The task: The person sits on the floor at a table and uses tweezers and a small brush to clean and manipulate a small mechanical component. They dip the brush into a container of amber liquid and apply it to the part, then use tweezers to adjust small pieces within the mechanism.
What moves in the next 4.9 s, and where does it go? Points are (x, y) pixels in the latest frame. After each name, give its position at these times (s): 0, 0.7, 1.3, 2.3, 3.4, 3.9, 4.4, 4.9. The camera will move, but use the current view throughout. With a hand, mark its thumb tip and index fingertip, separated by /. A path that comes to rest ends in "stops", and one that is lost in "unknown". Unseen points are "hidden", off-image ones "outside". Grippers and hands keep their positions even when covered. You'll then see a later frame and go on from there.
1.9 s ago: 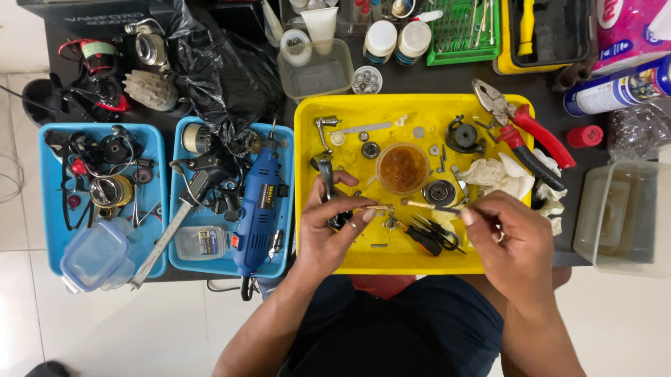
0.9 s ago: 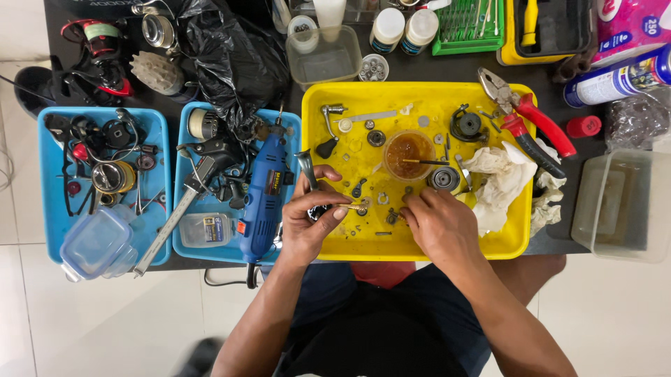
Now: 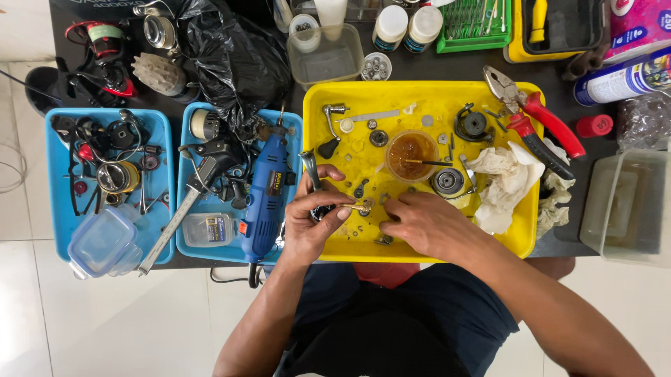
dark fishing reel body: (316, 192) (317, 191) (319, 192) (328, 200) (346, 205) stops
brass pinion gear shaft: (356, 207) (358, 207) (358, 207) (372, 216) (395, 220) (395, 213) (399, 207) (401, 209)
left hand: (350, 207)/(353, 200) (352, 206)/(354, 200) (353, 208)/(355, 202) (364, 218)/(367, 211) (388, 223)/(389, 212) (386, 216)/(386, 206) (392, 212)/(391, 202) (392, 211)/(392, 204)
right hand: (398, 220)/(386, 230) (383, 230)/(383, 237) (383, 235)/(386, 234) (407, 229)/(411, 217) (406, 237)/(413, 219) (406, 230)/(411, 209) (414, 211)/(417, 198) (416, 211)/(418, 199)

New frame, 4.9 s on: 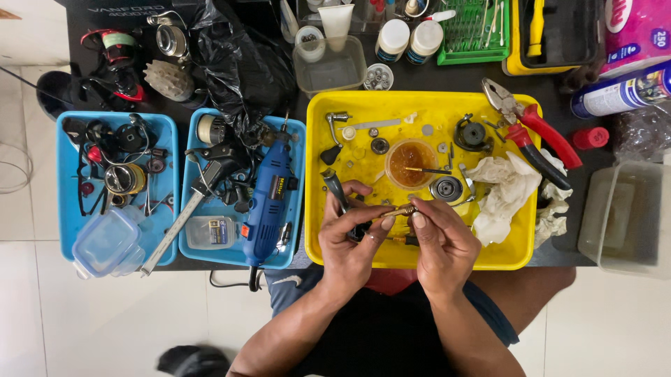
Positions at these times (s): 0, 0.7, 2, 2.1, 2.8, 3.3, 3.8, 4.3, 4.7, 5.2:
dark fishing reel body: (344, 208) (340, 207) (311, 196) (313, 197) (304, 194) (300, 195) (305, 197) (314, 194) (329, 204) (375, 226)
brass pinion gear shaft: (399, 212) (394, 210) (354, 210) (355, 210) (334, 213) (331, 211) (338, 214) (349, 215) (370, 222) (419, 248)
round black and silver reel spool: (446, 188) (446, 188) (446, 188) (446, 188) (446, 188) (446, 188) (446, 188) (446, 187) (446, 224) (425, 247)
left hand: (391, 213)/(391, 206) (385, 214)/(384, 204) (347, 211)/(349, 204) (349, 211)/(350, 205) (324, 211)/(330, 210) (320, 209)/(326, 206) (328, 215)/(331, 210) (340, 217)/(344, 210) (364, 224)/(366, 216) (412, 250)/(417, 239)
right hand: (415, 215)/(417, 202) (409, 218)/(410, 199) (393, 219)/(399, 220) (391, 221)/(398, 220) (389, 224)/(397, 223) (390, 224)/(396, 222) (409, 225)/(414, 226) (440, 201)/(461, 172) (430, 229)/(458, 216) (411, 255)/(435, 229)

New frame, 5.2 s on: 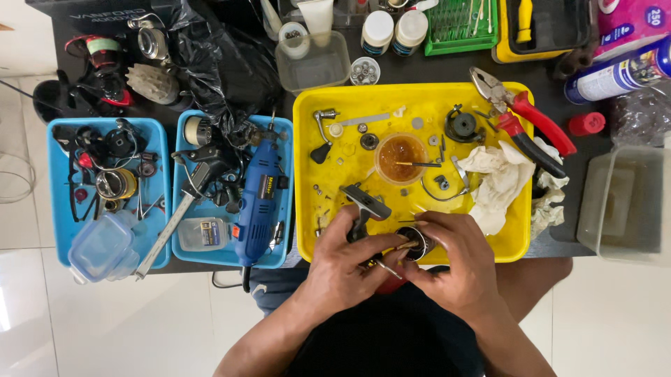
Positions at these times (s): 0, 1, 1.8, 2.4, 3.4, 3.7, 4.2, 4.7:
dark fishing reel body: (360, 224) (354, 225) (356, 226) (352, 227) (325, 213) (336, 210) (336, 211) (294, 194)
brass pinion gear shaft: (405, 245) (395, 247) hidden hidden (360, 248) (356, 246) (353, 248) (311, 218)
round black and silver reel spool: (414, 243) (410, 245) (409, 246) (411, 253) (416, 262) (411, 265) (411, 266) (442, 196)
left hand: (398, 247)/(403, 235) (393, 250)/(393, 236) (389, 254)/(393, 239) (388, 256)/(392, 242) (345, 244)/(348, 242) (343, 240)/(353, 246) (340, 244)/(356, 244) (302, 216)/(312, 216)
right hand: (400, 252)/(422, 225) (401, 257)/(416, 230) (398, 262)/(412, 231) (406, 266)/(414, 235) (403, 281)/(425, 240) (395, 286)/(419, 243) (405, 285)/(419, 246) (432, 207)/(455, 183)

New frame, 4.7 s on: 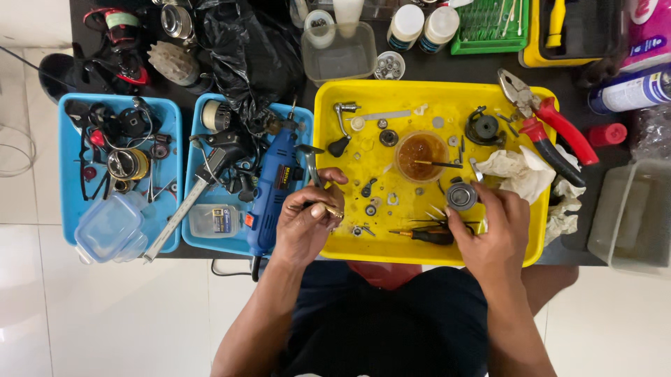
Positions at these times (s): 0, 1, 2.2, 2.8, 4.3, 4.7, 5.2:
dark fishing reel body: (317, 183) (305, 186) (337, 191) (351, 183) (347, 173) (341, 182) (328, 193)
brass pinion gear shaft: (332, 209) (306, 205) (345, 225) (356, 221) (354, 209) (353, 221) (338, 230)
round black and silver reel spool: (461, 196) (459, 195) (448, 206) stops
left hand: (323, 206)/(333, 207) (297, 202)/(309, 201) (336, 221)/(343, 217) (351, 215)/(357, 218) (347, 201)/(351, 206) (345, 214)/(350, 216) (328, 227)/(336, 225)
right hand: (450, 206)/(477, 184) (449, 213)/(479, 188) (441, 222)/(475, 193) (482, 182)/(485, 171) (465, 162)/(466, 147) (464, 165)/(464, 148) (454, 164)/(461, 156)

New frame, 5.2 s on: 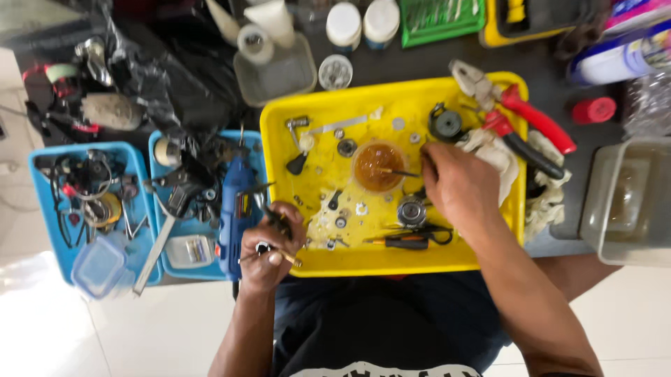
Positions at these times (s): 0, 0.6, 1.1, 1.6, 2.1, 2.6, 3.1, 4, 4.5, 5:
dark fishing reel body: (277, 221) (270, 220) (270, 222) (273, 222) (270, 217) (268, 213) (267, 209) (270, 211) stops
brass pinion gear shaft: (290, 258) (287, 250) (285, 253) (282, 259) (281, 257) (277, 254) (276, 247) (277, 250) stops
small round cup of amber grease: (379, 167) (379, 167) (379, 167) (379, 167) (366, 178) stops
left hand: (278, 258)/(290, 251) (274, 252)/(286, 244) (273, 254)/(284, 248) (271, 258)/(283, 252) (269, 252)/(282, 248) (265, 247)/(277, 245) (264, 242)/(275, 239) (265, 243)/(275, 241) stops
right hand: (418, 163)/(426, 153) (424, 160)/(432, 151) (439, 152)/(444, 145) (432, 161)/(434, 149) (410, 183)/(394, 160) (421, 169)/(417, 154) (438, 159)/(439, 152) (434, 153)/(433, 147) (435, 154)/(434, 148) (438, 157)/(438, 156)

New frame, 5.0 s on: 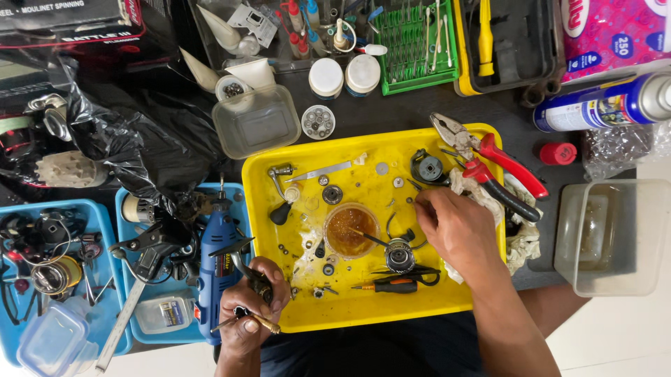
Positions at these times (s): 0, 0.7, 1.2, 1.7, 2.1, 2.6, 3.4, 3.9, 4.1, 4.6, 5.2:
dark fishing reel body: (257, 282) (258, 285) (257, 285) (258, 285) (259, 285) (256, 280) (298, 336) (295, 359) (296, 362) outside outside
brass pinion gear shaft: (268, 325) (272, 325) (270, 324) (276, 320) (282, 316) (284, 303) (346, 358) (346, 367) (348, 373) outside outside
left hand: (256, 319)/(266, 313) (259, 322)/(271, 314) (257, 322)/(270, 314) (263, 321)/(274, 312) (270, 320)/(283, 308) (291, 305)/(294, 294) (335, 359)/(342, 349) (344, 375)/(346, 366) outside/(349, 367) outside outside
right hand: (422, 205)/(422, 204) (415, 211)/(417, 207) (423, 205)/(418, 185) (423, 203)/(418, 185) (425, 202)/(423, 191) (431, 206)/(424, 197) (368, 368)/(364, 349) (350, 366)/(355, 357) (349, 365)/(355, 355) outside outside

